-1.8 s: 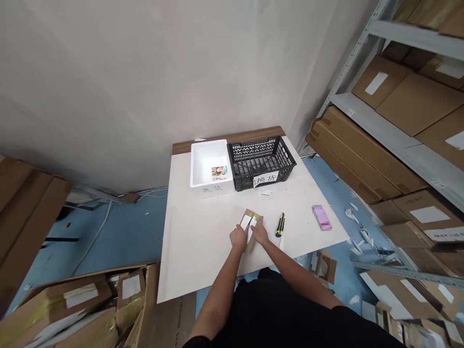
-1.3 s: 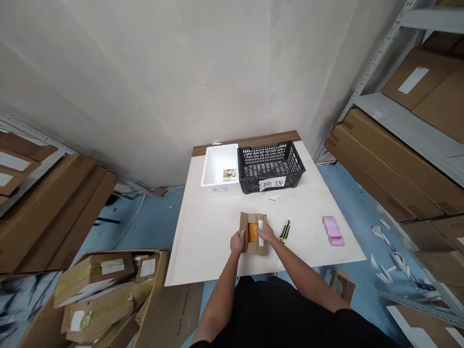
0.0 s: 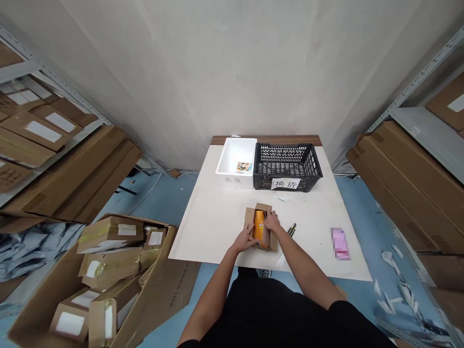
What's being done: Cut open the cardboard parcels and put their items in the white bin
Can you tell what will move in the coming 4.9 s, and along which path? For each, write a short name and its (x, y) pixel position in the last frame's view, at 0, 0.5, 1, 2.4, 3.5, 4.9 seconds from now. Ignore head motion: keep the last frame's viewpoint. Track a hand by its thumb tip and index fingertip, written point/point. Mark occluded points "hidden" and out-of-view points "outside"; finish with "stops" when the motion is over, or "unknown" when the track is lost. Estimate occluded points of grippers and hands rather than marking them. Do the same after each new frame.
small brown cardboard box: (261, 228) (261, 231) (262, 232) (245, 230) (238, 224) (208, 222)
orange book: (260, 227) (260, 233) (261, 234) (269, 225) (281, 234) hidden
clear plastic bag: hidden hidden hidden (245, 204) (251, 214) (248, 229)
left hand: (259, 240)/(258, 240) (260, 253)/(258, 245) (262, 251)/(258, 245) (245, 219)/(244, 216) (244, 245)/(239, 244) (247, 227)/(244, 222)
right hand: (265, 220)/(269, 207) (260, 220)/(258, 210) (258, 219)/(260, 210) (271, 205)/(280, 201) (288, 218)/(290, 217) unknown

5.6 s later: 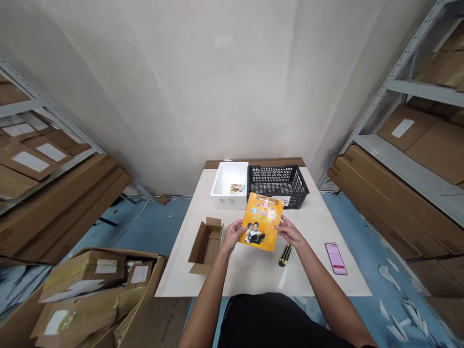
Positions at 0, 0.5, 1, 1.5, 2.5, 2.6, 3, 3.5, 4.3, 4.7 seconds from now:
orange book: (262, 222) (258, 217) (258, 210) (250, 202) (260, 192) (253, 201) (251, 204) (248, 207) (237, 185) (237, 185)
left hand: (248, 226)/(248, 222) (242, 235)/(241, 215) (244, 223)/(240, 211) (250, 220)/(244, 199) (262, 223)/(256, 203) (257, 219)/(251, 201) (239, 220)/(236, 201) (231, 215)/(229, 200) (231, 212)/(233, 206) (241, 267)/(238, 256)
right hand: (275, 225)/(274, 216) (279, 224)/(272, 209) (275, 221)/(274, 208) (266, 212)/(266, 200) (261, 219)/(257, 213) (262, 216)/(259, 207) (269, 214)/(266, 203) (260, 205)/(260, 200) (258, 210)/(258, 207) (264, 264)/(259, 254)

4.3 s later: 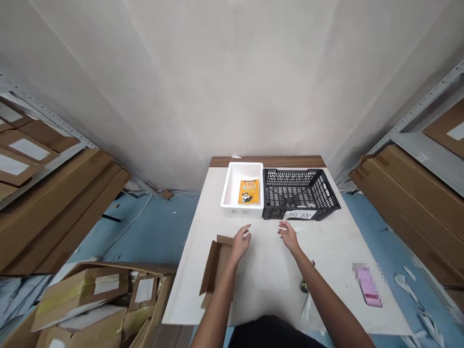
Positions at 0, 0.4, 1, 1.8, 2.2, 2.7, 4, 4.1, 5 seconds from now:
small brown cardboard box: (217, 270) (217, 270) (217, 270) (223, 270) (234, 267) (329, 266) hidden hidden hidden
clear plastic bag: (264, 275) (264, 275) (282, 278) (222, 273) (233, 269) (327, 277) hidden hidden hidden
left hand: (249, 233)/(250, 224) (258, 292)/(253, 275) (281, 306)/(295, 298) (223, 304)/(223, 287) (227, 291)/(232, 288) (315, 306)/(322, 307) unknown
right hand: (279, 229)/(279, 222) (284, 287)/(277, 273) (284, 275)/(284, 274) (219, 289)/(219, 285) (250, 296)/(249, 276) (342, 320)/(342, 312) outside (442, 329)/(452, 310) outside

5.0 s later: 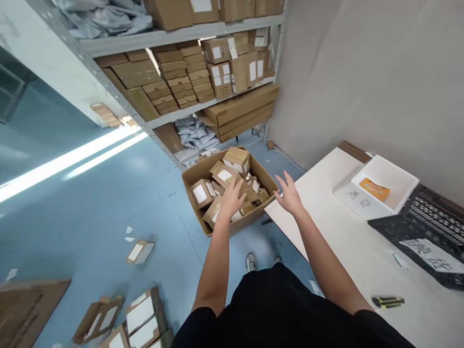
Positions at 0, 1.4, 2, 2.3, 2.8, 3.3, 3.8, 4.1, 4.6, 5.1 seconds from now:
black and yellow utility knife: (388, 302) (388, 302) (388, 302) (388, 302) (388, 302) (388, 302) (388, 302) (384, 290) (376, 285) (359, 238)
cardboard parcel with yellowish tape: (236, 159) (230, 162) (244, 159) (273, 167) (332, 231) (349, 243) (337, 242) (331, 239) (334, 245) (340, 246)
left hand: (245, 194)/(243, 179) (235, 167)/(233, 161) (238, 159)/(236, 148) (264, 170)/(270, 158) (329, 221)/(343, 215) (336, 250)/(343, 228) (339, 249)/(349, 231) (334, 244)/(347, 224) (336, 249)/(345, 226) (338, 248)/(349, 228)
right hand: (275, 191)/(275, 176) (243, 163)/(236, 155) (247, 153)/(247, 145) (279, 169)/(283, 160) (348, 230)/(357, 227) (364, 267)/(379, 256) (407, 296)/(419, 284) (396, 299)/(402, 296) (382, 285)/(385, 289) (365, 243)/(371, 236)

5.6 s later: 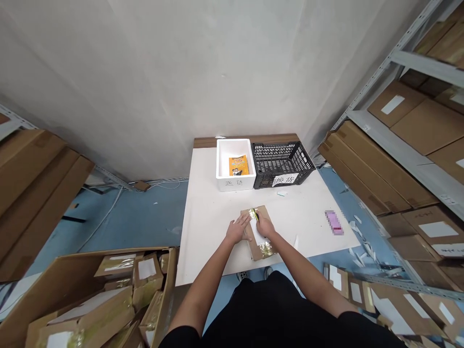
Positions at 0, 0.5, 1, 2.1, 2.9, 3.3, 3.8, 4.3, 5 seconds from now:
black and yellow utility knife: (257, 217) (260, 218) (274, 235) (290, 215) (289, 223) (286, 221) (290, 229) (284, 218) (276, 222)
cardboard parcel with yellowish tape: (260, 233) (262, 229) (264, 226) (265, 222) (265, 222) (264, 220) (265, 222) (262, 220) (257, 219)
left hand: (251, 240)/(253, 217) (259, 236)/(253, 215) (259, 234)/(253, 215) (268, 231)/(262, 220) (271, 234)/(263, 220) (270, 233)/(262, 220) (270, 235)/(263, 221) (252, 220)/(246, 210) (247, 239)/(252, 219)
right hand: (257, 221)/(257, 211) (263, 223)/(258, 212) (280, 247)/(272, 237) (295, 220)/(292, 211) (289, 220)/(288, 216) (285, 217)/(286, 222) (291, 228)/(294, 231) (278, 219)/(285, 217) (268, 229)/(276, 224)

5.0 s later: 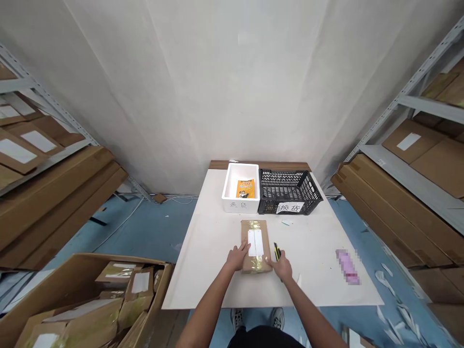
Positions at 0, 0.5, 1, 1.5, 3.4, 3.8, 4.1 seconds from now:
black and yellow utility knife: (278, 253) (284, 245) (279, 254) (277, 247) (291, 252) (276, 251) (262, 264)
cardboard parcel with yellowish tape: (256, 246) (248, 246) (249, 249) (250, 249) (270, 264) (250, 253) (242, 255)
left hand: (242, 266)/(251, 245) (253, 270)/(254, 244) (261, 266)/(254, 244) (261, 265)/(255, 244) (260, 271)/(260, 253) (228, 247)/(228, 244) (236, 257)/(225, 246)
right hand: (266, 259)/(276, 255) (281, 240)/(281, 246) (275, 248)/(277, 257) (277, 252)/(279, 252) (287, 242)/(288, 247) (275, 238)/(272, 243) (259, 248)/(259, 255)

